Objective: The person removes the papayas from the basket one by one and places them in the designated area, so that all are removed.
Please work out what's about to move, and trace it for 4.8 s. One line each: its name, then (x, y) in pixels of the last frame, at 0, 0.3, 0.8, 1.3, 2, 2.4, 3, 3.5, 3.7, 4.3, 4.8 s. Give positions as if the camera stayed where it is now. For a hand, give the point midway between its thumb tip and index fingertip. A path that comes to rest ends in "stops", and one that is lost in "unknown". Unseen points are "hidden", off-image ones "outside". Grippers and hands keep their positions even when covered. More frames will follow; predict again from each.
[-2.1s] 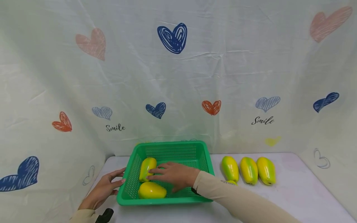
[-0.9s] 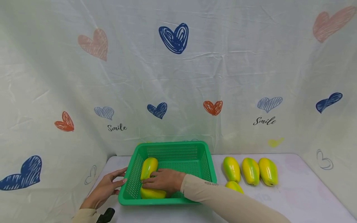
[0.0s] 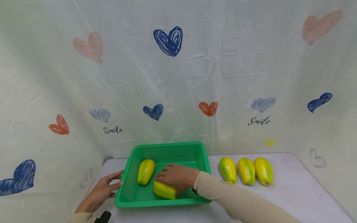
yellow-green papaya: (165, 189) (174, 179) (192, 167) (220, 164) (248, 177) (253, 188) (255, 198) (255, 199) (255, 199) (258, 200) (259, 199)
right hand: (162, 191) (171, 181) (191, 168) (218, 165) (248, 182) (255, 192) (255, 204) stops

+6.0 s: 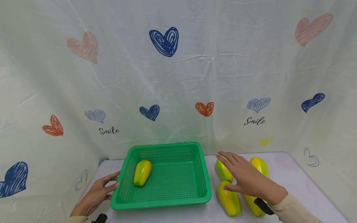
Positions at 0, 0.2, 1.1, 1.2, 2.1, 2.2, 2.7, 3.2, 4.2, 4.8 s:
yellow-green papaya: (142, 173) (142, 173) (142, 173) (142, 173) (142, 173) (142, 173) (141, 173) (143, 173) (148, 174) (171, 161)
right hand: (219, 173) (208, 170) (170, 167) (166, 167) (147, 174) (145, 174) (136, 178) (137, 179) (143, 177) (166, 164)

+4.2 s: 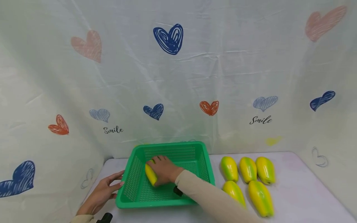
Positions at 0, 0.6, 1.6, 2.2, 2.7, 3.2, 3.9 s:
yellow-green papaya: (152, 173) (175, 161) (246, 166) (269, 178) (283, 191) (282, 198) (280, 199)
right hand: (147, 176) (170, 164) (244, 170) (268, 184) (281, 196) (279, 204) (278, 205)

